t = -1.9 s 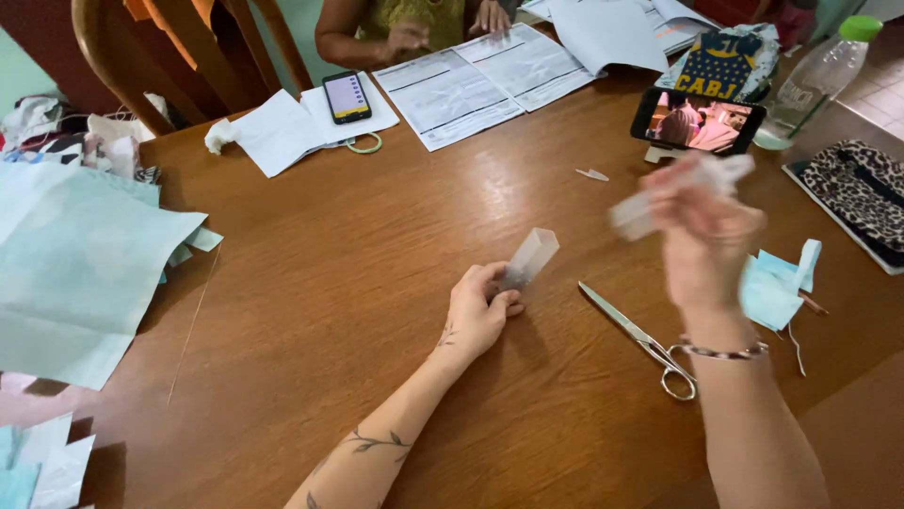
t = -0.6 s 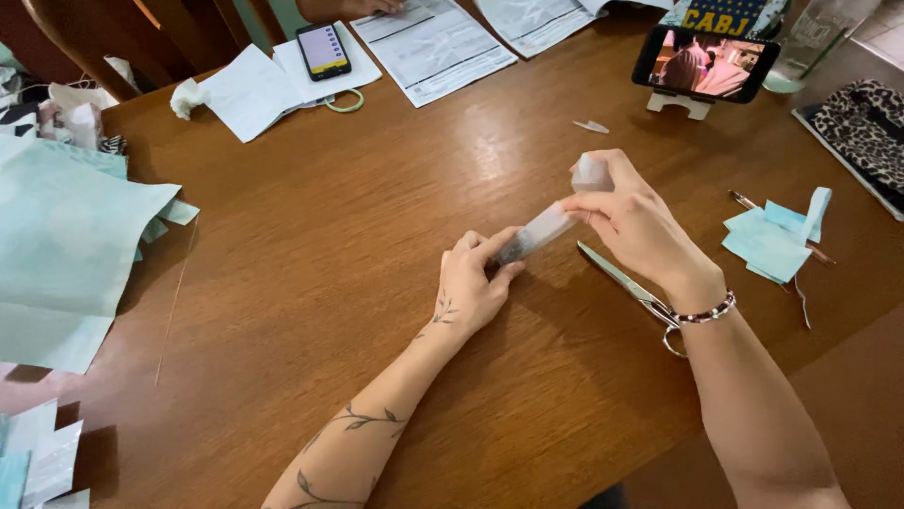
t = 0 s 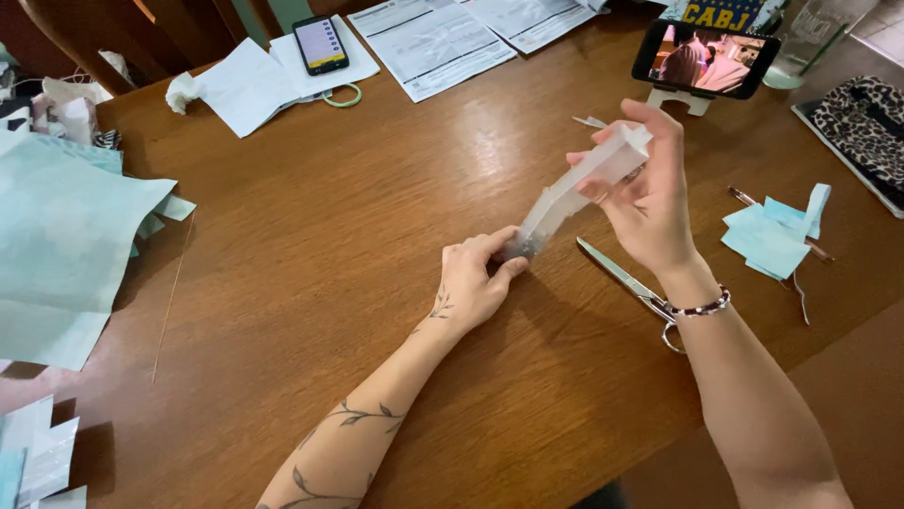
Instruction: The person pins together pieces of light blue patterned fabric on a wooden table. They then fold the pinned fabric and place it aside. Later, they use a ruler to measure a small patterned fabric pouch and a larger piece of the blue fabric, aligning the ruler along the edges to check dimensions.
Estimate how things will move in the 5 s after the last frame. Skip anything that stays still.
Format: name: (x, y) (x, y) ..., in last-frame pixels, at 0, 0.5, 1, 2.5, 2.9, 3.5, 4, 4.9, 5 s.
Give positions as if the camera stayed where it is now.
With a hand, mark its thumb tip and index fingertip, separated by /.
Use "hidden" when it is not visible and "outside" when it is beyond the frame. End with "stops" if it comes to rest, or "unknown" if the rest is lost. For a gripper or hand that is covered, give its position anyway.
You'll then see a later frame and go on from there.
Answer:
clear plastic pin case base: (537, 226) (536, 249) (533, 249) hidden hidden hidden hidden hidden hidden
translucent plastic case cover with hang tab: (599, 168) (562, 209) (535, 228) (752, 159) stops
pale blue fabric square with a tab: (59, 249) (59, 249) (59, 249) (59, 249) (59, 249) (0, 232) (404, 393) (360, 376) (365, 367)
left hand: (525, 264)/(522, 234) (528, 277)/(526, 246) (531, 274)/(521, 237) (343, 340)/(342, 326) outside outside outside/(228, 493) (250, 432)/(231, 387) (266, 463)/(236, 416)
right hand: (578, 182)/(635, 101) (537, 233)/(565, 152) (515, 263)/(521, 217) (561, 188)/(558, 191) (489, 258)/(481, 261) (400, 438)/(377, 427) (500, 365)/(448, 350) (450, 304)/(470, 260) (467, 341)/(479, 294)

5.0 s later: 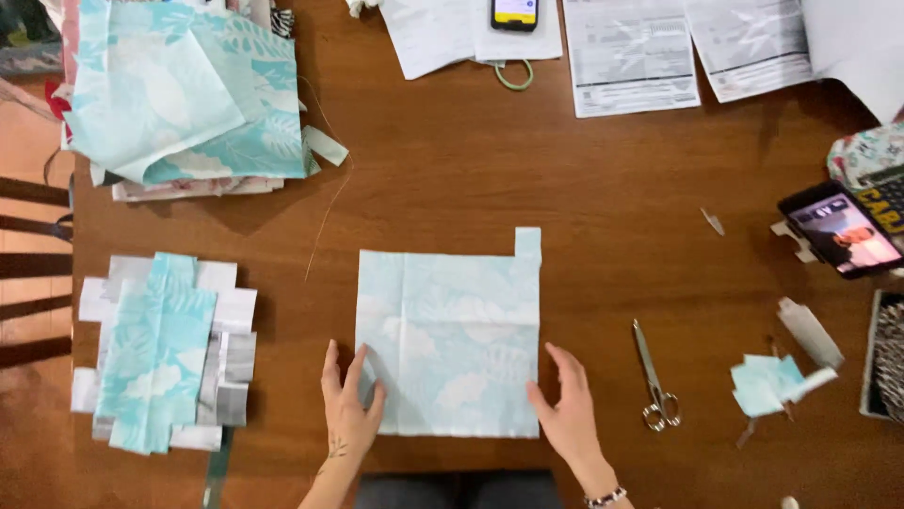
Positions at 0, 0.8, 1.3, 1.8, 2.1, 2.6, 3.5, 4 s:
turquoise leaf-print fabric with a folded flap: (184, 92) (184, 92) (184, 92) (184, 92) (184, 92) (183, 86) (195, 348) (221, 361)
stack of paper templates and cut blue fabric: (162, 353) (162, 353) (181, 352) (175, 314) (177, 312) (158, 295) stops
translucent teal ruler: (218, 464) (215, 462) (200, 473) (254, 247) stops
left hand: (378, 382)/(366, 348) (222, 463)/(205, 441) outside/(165, 422) (231, 403)/(199, 349) (220, 396)/(196, 344) (140, 157)/(141, 150) (126, 417)/(116, 382) (140, 421)/(133, 384)
right hand: (530, 381)/(549, 344) (406, 390)/(408, 371) (196, 476)/(232, 473) (259, 436)/(269, 429) (264, 427)/(272, 421) (288, 363)/(295, 360) (265, 356)/(293, 324) (298, 374)/(310, 351)

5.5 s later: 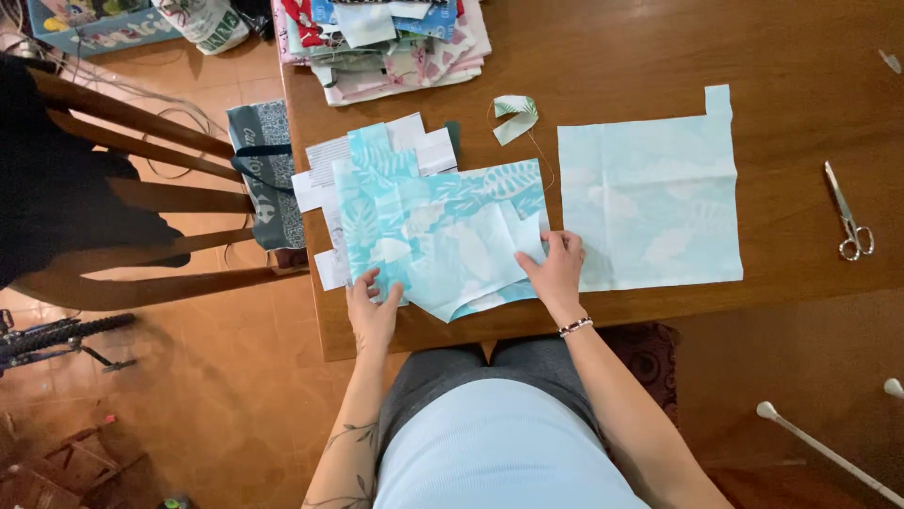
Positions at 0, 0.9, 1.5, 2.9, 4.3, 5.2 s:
turquoise leaf-print fabric with a folded flap: (455, 240) (579, 212) (649, 205) (681, 187) (641, 209) (647, 203)
small pale green fabric scrap: (516, 117) (516, 117) (516, 117) (712, 189) outside outside
left hand: (401, 287)/(377, 271) (501, 278)/(490, 265) (585, 255)/(570, 247) (608, 196)/(612, 203) (548, 264)/(549, 254) (498, 293)/(483, 247)
right hand: (518, 257)/(540, 241) (658, 229)/(669, 234) (715, 222)/(727, 215) (771, 172)/(785, 169) (677, 237)/(717, 224) (653, 274)/(687, 254)

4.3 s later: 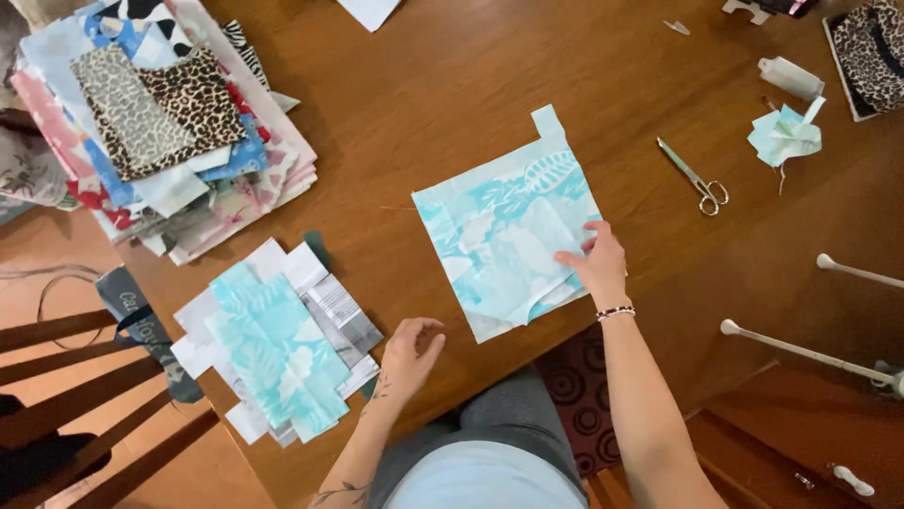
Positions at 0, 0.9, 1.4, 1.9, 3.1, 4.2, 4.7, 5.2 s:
small patterned zipper pouch: hidden hidden outside outside outside (431, 390) (423, 402) (433, 391)
left hand: (442, 339)/(441, 328) (407, 385)/(377, 347) (463, 359)/(465, 340) (550, 257)/(551, 244) (626, 225)/(624, 208) (407, 437)/(386, 459) (383, 458)/(368, 486) (378, 441)/(371, 455)
right hand: (555, 257)/(586, 231) (548, 300)/(566, 275) (596, 266)/(598, 258) outside outside (404, 338)/(405, 329) (326, 257)/(317, 237) (350, 263)/(329, 240)

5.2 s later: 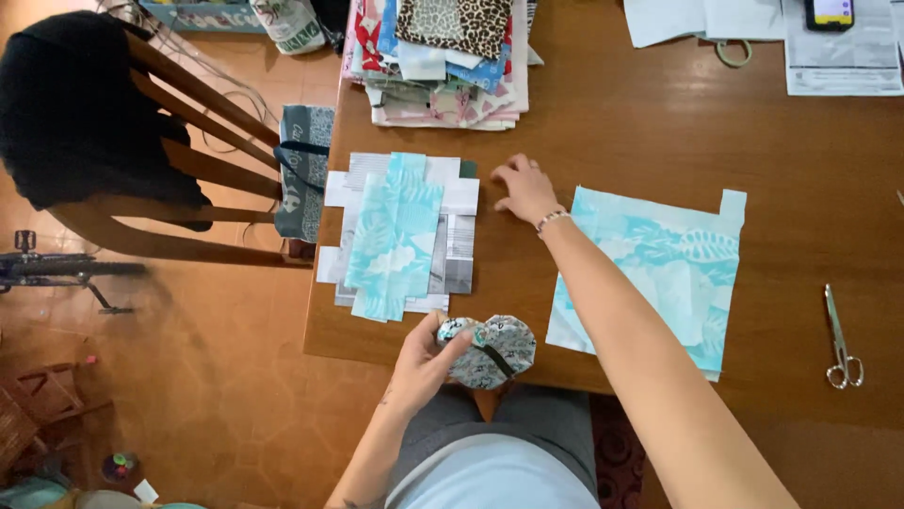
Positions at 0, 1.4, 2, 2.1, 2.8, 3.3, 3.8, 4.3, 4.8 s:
small patterned zipper pouch: (489, 349) (476, 366) (496, 333) (493, 328) (487, 340) (492, 374) (498, 395) (498, 403) (495, 407)
translucent teal ruler: (469, 170) (450, 241) (493, 238) (506, 231) (639, 266) (658, 326) (680, 362) (681, 372) (685, 370)
left hand: (467, 332)/(453, 340) (439, 337)/(431, 354) (476, 310)/(466, 320) (488, 314)/(477, 320) (491, 327)/(499, 334) (489, 381)/(503, 391) (498, 419)/(521, 432) (499, 436)/(527, 441) (504, 441)/(526, 443)
right hand: (495, 204)/(493, 176) (453, 198)/(432, 161) (546, 232)/(549, 222) (564, 222)/(567, 217) (566, 343)/(582, 322) (573, 385)/(605, 361) (587, 417)/(629, 375) (587, 425)/(635, 383) (591, 426)/(636, 384)

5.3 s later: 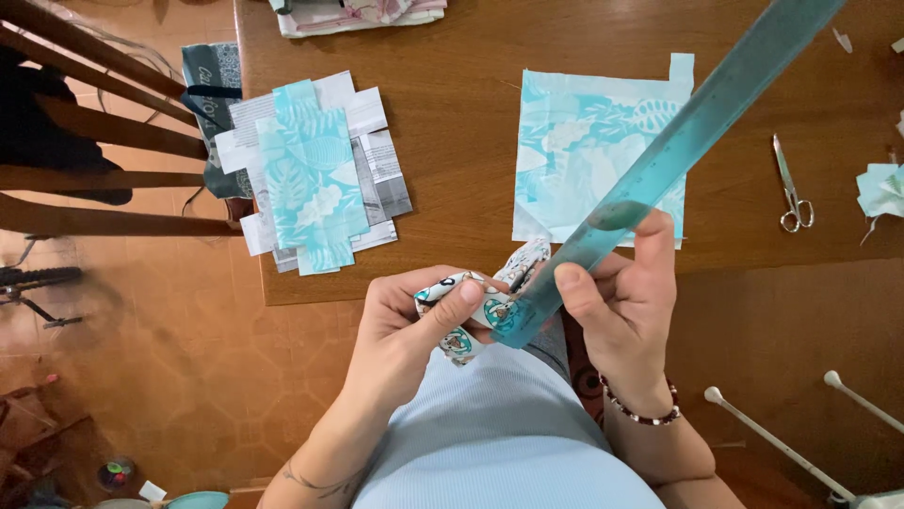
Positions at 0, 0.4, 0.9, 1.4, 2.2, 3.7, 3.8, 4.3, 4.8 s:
small patterned zipper pouch: (475, 305) (493, 307) (496, 266) (478, 284) (459, 256) (453, 291) (454, 292) (456, 266) (490, 250)
translucent teal ruler: (661, 164) (696, 180) (676, 165) (641, 152) (685, 141) (543, 127) (546, 127) (531, 128) (642, 113)
left hand: (478, 286)/(502, 294) (485, 285)/(461, 303) (481, 278)/(477, 278) (482, 264)/(449, 287) (469, 250)/(427, 257) (463, 268)/(428, 281) (469, 271)/(432, 281) (455, 251)/(449, 257) (443, 255)/(454, 253)
right hand: (564, 269)/(604, 222) (613, 274)/(625, 246) (559, 270)/(564, 262) (560, 253)/(556, 240) (578, 226)/(583, 210) (494, 269)/(482, 271) (496, 267)/(483, 266) (488, 280)/(491, 237) (516, 229)/(525, 219)

